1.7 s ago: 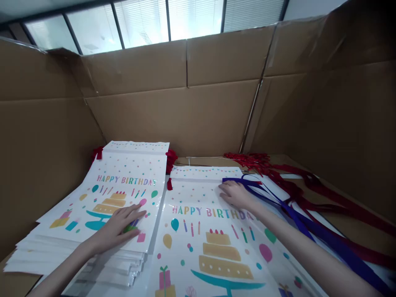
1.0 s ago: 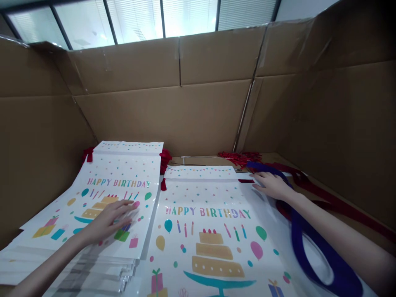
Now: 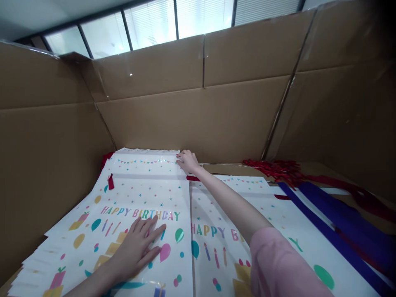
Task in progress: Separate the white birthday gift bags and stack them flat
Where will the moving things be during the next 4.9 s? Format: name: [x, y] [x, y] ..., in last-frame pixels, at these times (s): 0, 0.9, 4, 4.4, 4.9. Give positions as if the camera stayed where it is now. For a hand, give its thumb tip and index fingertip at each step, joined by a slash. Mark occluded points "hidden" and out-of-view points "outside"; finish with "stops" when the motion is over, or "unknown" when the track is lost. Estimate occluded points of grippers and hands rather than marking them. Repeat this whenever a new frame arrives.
white birthday gift bag: [137, 219] [132, 220] hidden outside [241, 253]
right hand: [178, 160]/[178, 158] [172, 169]/[168, 173] unknown

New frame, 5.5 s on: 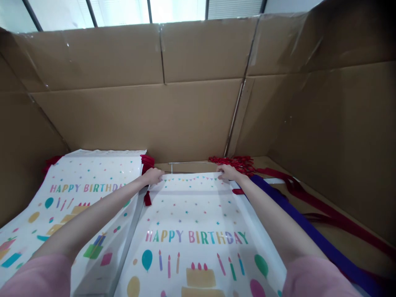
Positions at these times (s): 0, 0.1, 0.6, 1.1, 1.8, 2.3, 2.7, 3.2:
white birthday gift bag: [196, 243] [195, 243] [196, 255] [195, 261] [195, 233] stops
left hand: [158, 180]/[161, 179] [157, 181]/[162, 178] [143, 218]/[148, 212] outside/[86, 296] outside/[83, 279] outside/[82, 287] [73, 275]/[95, 245] outside/[105, 258]
right hand: [221, 178]/[218, 174] [220, 178]/[217, 174] [180, 273]/[191, 268] outside outside outside [129, 190]/[130, 180] [135, 158]/[135, 155]

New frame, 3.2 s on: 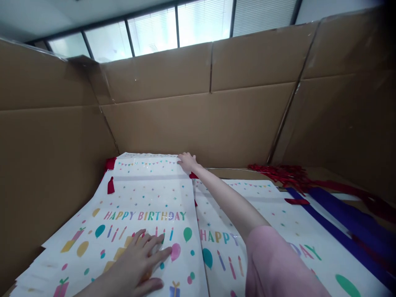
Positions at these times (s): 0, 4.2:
white birthday gift bag: [142, 221] outside

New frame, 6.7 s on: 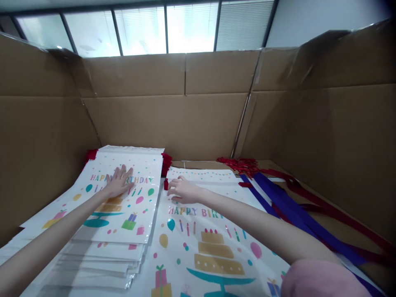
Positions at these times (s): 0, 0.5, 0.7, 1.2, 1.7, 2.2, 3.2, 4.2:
white birthday gift bag: [121, 183] [121, 183] [121, 183] [121, 183] [113, 189] [110, 182] [105, 183] [103, 183]
left hand: [134, 182]/[131, 168] [127, 201]/[127, 187] [125, 208]/[126, 194] [125, 209]/[126, 195] [129, 193]/[128, 180] [128, 187]/[126, 174] [98, 169]/[100, 167] [96, 163]/[100, 162]
right hand: [173, 199]/[169, 197] [152, 163]/[150, 161] [152, 156]/[151, 152] [153, 152]/[152, 152] [141, 154]/[139, 157] [132, 159]/[132, 162] [134, 161]/[133, 165] [117, 168]/[108, 167]

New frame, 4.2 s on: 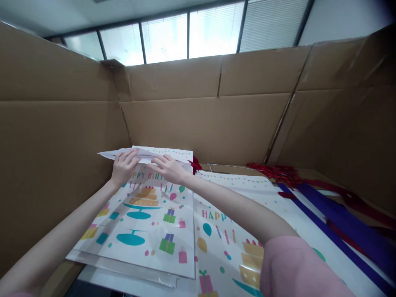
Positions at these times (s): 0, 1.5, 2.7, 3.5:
white birthday gift bag: [148, 180] [143, 196] hidden [261, 235]
left hand: [138, 161]/[140, 160] [85, 119]/[81, 118] [253, 63]/[222, 73] [214, 168]/[214, 168]
right hand: [158, 167]/[150, 165] [192, 120]/[192, 120] outside [292, 180]/[291, 176]

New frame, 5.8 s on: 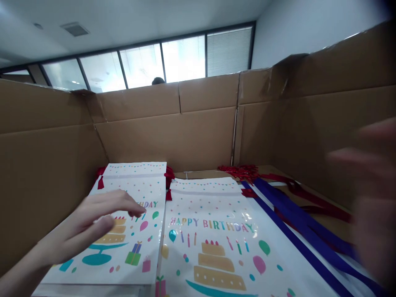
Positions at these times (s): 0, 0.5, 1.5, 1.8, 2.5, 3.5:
white birthday gift bag: [127, 208] [127, 208] [127, 208] [127, 208] [124, 215] [122, 218]

